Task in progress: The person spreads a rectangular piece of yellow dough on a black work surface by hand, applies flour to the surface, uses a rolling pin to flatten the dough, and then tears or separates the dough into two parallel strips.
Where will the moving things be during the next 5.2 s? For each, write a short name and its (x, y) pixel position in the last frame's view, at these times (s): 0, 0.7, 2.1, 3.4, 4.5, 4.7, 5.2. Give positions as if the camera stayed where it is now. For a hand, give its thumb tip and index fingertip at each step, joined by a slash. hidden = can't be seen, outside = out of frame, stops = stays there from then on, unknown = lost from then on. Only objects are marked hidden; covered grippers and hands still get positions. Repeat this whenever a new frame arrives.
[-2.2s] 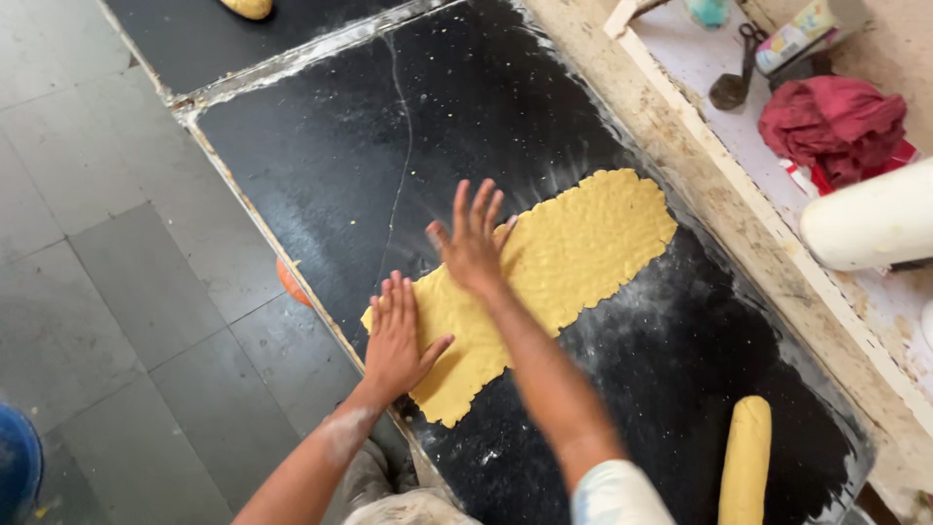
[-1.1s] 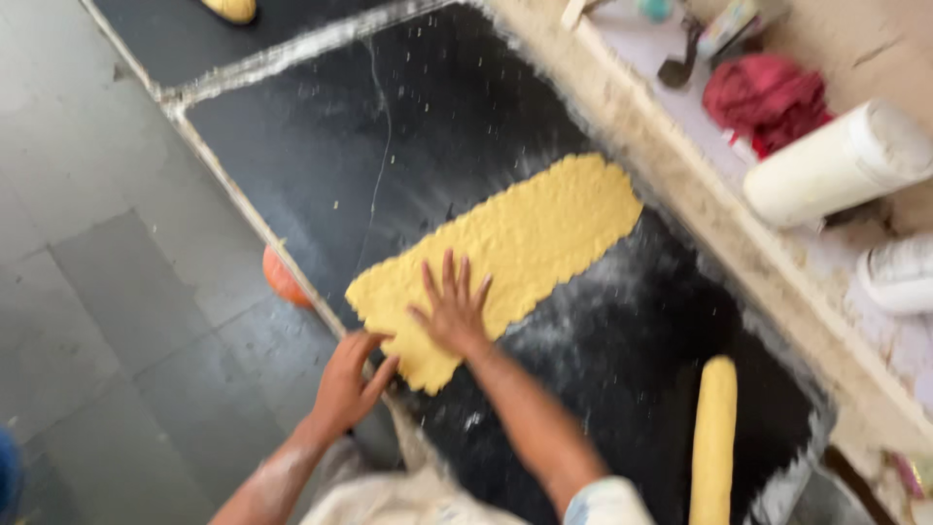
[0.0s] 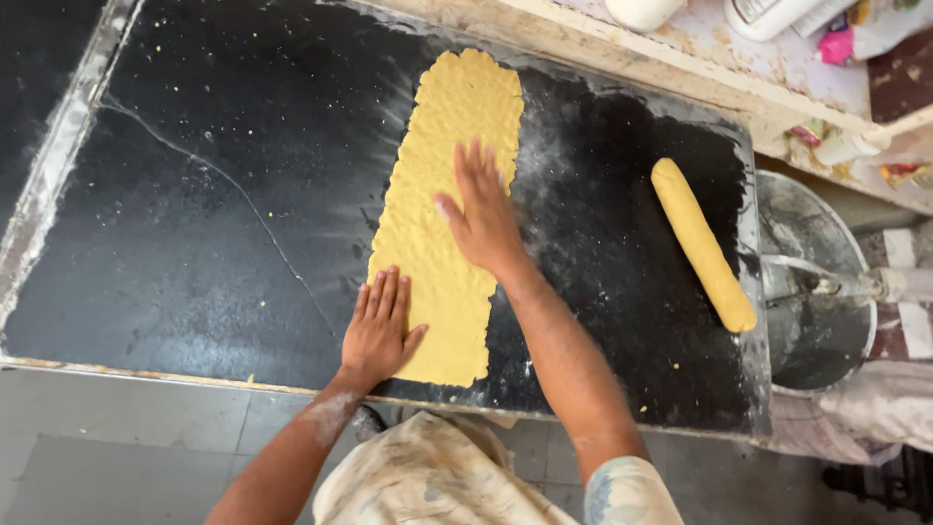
left hand: (423, 325)/(401, 276) (437, 286)/(411, 237) (477, 193)/(456, 147) (439, 237)/(421, 197) (453, 307)/(425, 255) (455, 318)/(412, 269) (455, 330)/(411, 280)
right hand: (441, 202)/(465, 150) (409, 140)/(431, 98) (470, 96)/(479, 82) (452, 238)/(472, 199) (393, 193)/(405, 151) (381, 203)/(394, 159) (373, 189)/(391, 141)

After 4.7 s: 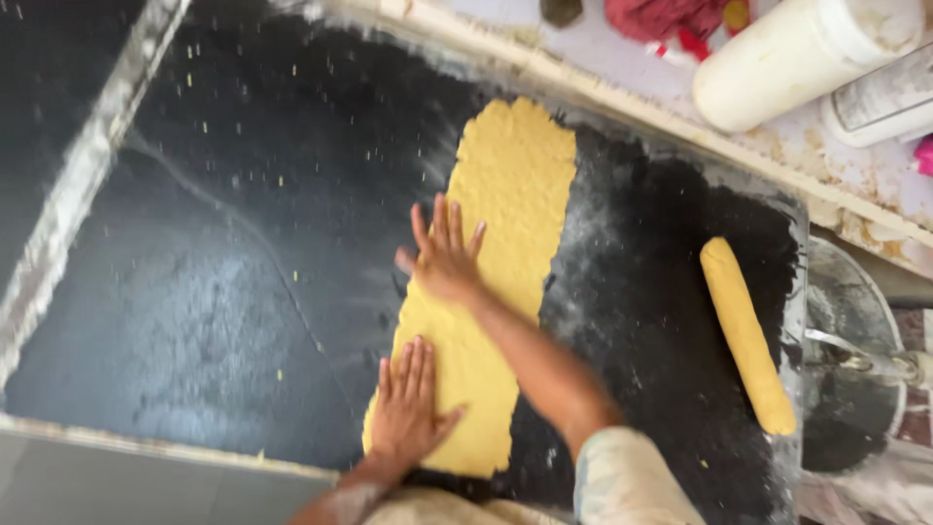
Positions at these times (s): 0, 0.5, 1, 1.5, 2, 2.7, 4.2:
flat yellow dough sheet: (478, 289) (480, 293) (487, 295) (471, 304) (475, 311) (484, 290) (479, 291)
left hand: (467, 403)/(426, 343) (465, 415)/(423, 354) (403, 400)/(369, 354) (416, 447)/(401, 387) (509, 325)/(494, 260) (556, 317)/(549, 256) (522, 458)/(530, 396)
right hand: (397, 254)/(417, 203) (392, 250)/(418, 193) (386, 305)/(419, 251) (445, 337)/(482, 291) (482, 421)/(497, 379) (592, 465)/(587, 432) (568, 450)/(559, 428)

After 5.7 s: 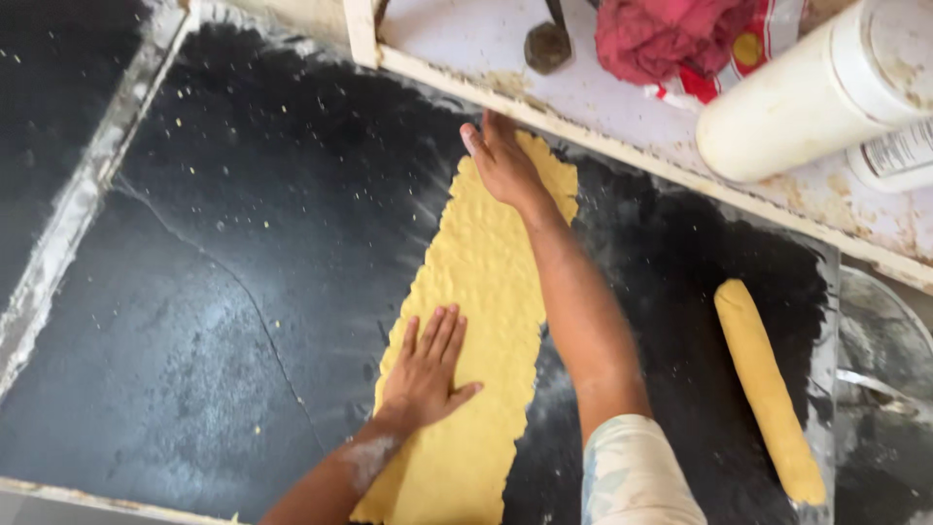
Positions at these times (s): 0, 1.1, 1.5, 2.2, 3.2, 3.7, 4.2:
flat yellow dough sheet: (478, 335) (472, 327) (475, 345) (471, 361) (486, 313) (490, 305) (481, 308)
left hand: (482, 385)/(458, 316) (470, 377)/(445, 308) (456, 420)/(421, 351) (459, 436)/(421, 366) (540, 293)/(515, 227) (543, 286)/(516, 220) (529, 311)/(507, 248)
right hand: (464, 137)/(483, 114) (424, 183)/(458, 133) (393, 249)/(429, 204) (453, 261)/(486, 218) (552, 148)/(553, 134) (494, 144)/(509, 117) (523, 211)/(543, 178)

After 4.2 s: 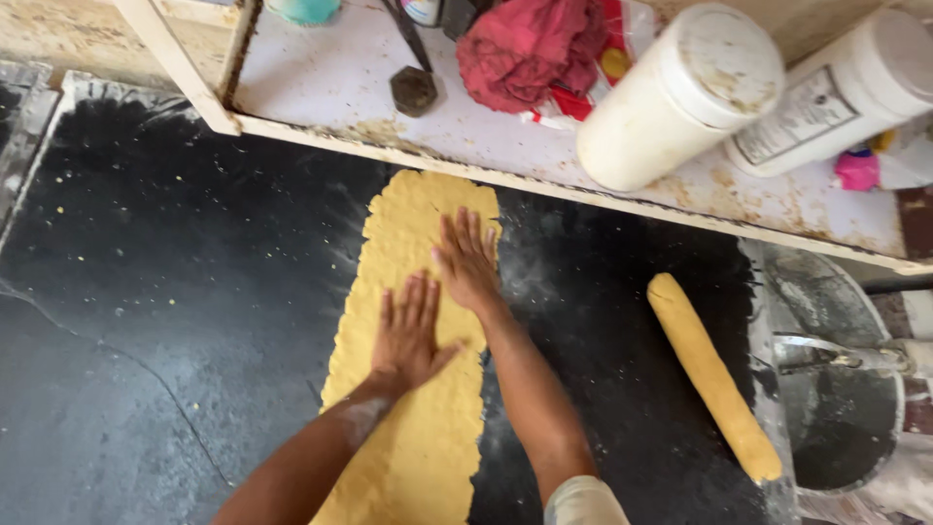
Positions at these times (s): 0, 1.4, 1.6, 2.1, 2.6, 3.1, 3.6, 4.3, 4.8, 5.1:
flat yellow dough sheet: (415, 350) (417, 405) (416, 390) (411, 390) (406, 411) (419, 390) (434, 359) (437, 380) (437, 386) (432, 392)
left hand: (461, 343)/(428, 286) outside/(365, 493) outside/(368, 476) outside/(257, 518) outside (472, 506)/(452, 431) (493, 413)/(481, 344) (520, 406)/(508, 343) (528, 463)/(511, 392) (529, 519)/(519, 451)
right hand: (439, 246)/(452, 210) (303, 387)/(329, 322) (305, 385)/(333, 323) (333, 492)/(369, 422) (388, 509)/(421, 451) (546, 523)/(531, 503) (561, 500)/(565, 507) (560, 498)/(563, 504) (562, 495)/(563, 497) (560, 490)/(561, 492)

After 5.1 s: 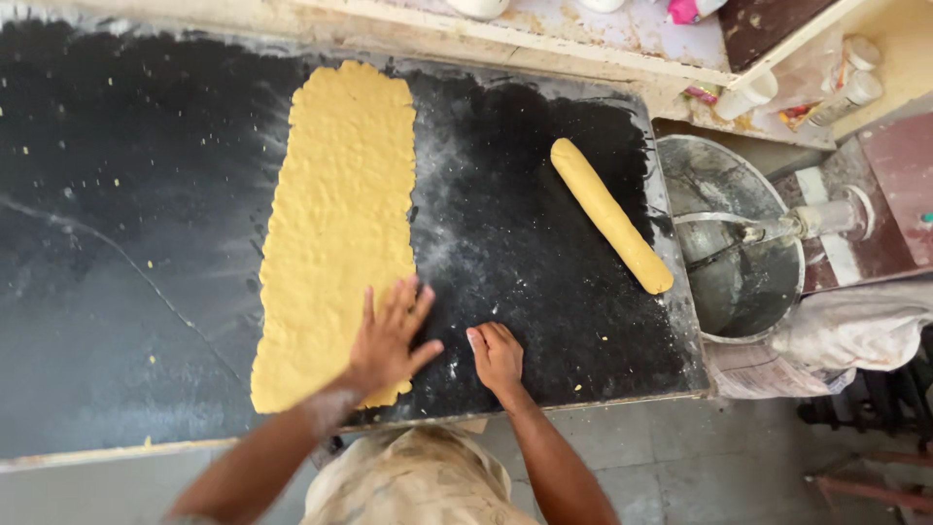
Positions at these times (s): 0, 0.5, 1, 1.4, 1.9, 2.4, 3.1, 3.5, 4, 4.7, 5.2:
flat yellow dough sheet: (341, 236) (334, 241) (321, 247) (340, 237) (353, 246) (348, 252) (338, 238) (344, 239) (350, 237) stops
left hand: (441, 346)/(427, 288) (383, 354)/(370, 299) (329, 345)/(291, 286) (268, 357)/(222, 308) (237, 414)/(220, 382) (262, 383)/(276, 373) (220, 374)/(223, 361) (284, 331)/(277, 309) (402, 310)/(380, 250) (435, 313)/(425, 262) (450, 346)/(443, 292)
right hand: (471, 328)/(474, 334) (468, 330)/(476, 336) (410, 290)/(424, 268) (290, 290)/(306, 236) (270, 271)/(301, 223) (251, 282)/(286, 232) (270, 339)/(293, 279) (329, 345)/(357, 294) (477, 314)/(482, 323) stops

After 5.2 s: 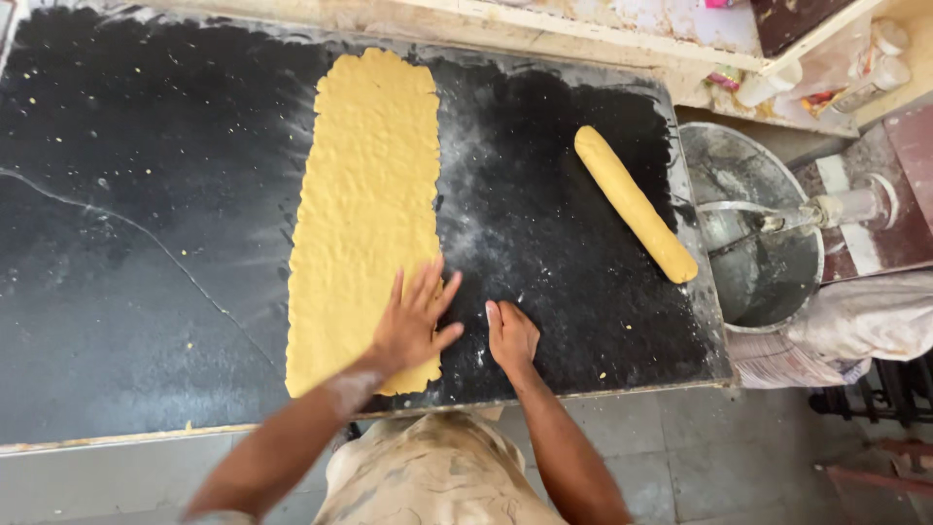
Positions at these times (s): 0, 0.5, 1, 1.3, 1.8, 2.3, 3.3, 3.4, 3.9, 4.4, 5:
flat yellow dough sheet: (367, 223) (361, 219) (358, 222) (353, 221) (353, 218) (350, 220) (349, 226) (350, 228) (335, 222) (353, 220) (358, 222)
left hand: (460, 329)/(454, 276) (438, 338)/(425, 282) (363, 340)/(351, 286) (351, 393)/(350, 336) (349, 393)/(355, 339) (349, 394)/(354, 342) (361, 438)/(355, 373) (359, 434)/(355, 374) (263, 357)/(257, 326) (234, 369)/(220, 339) (338, 327)/(311, 283)
right hand: (490, 301)/(495, 310) (492, 298)/(493, 309) (373, 381)/(384, 340) (363, 392)/(372, 347) (366, 395)/(370, 348) (367, 391)/(366, 351) (370, 424)/(367, 378) (369, 423)/(368, 380) (295, 340)/(308, 266) (252, 349)/(271, 285) (360, 348)/(376, 297)

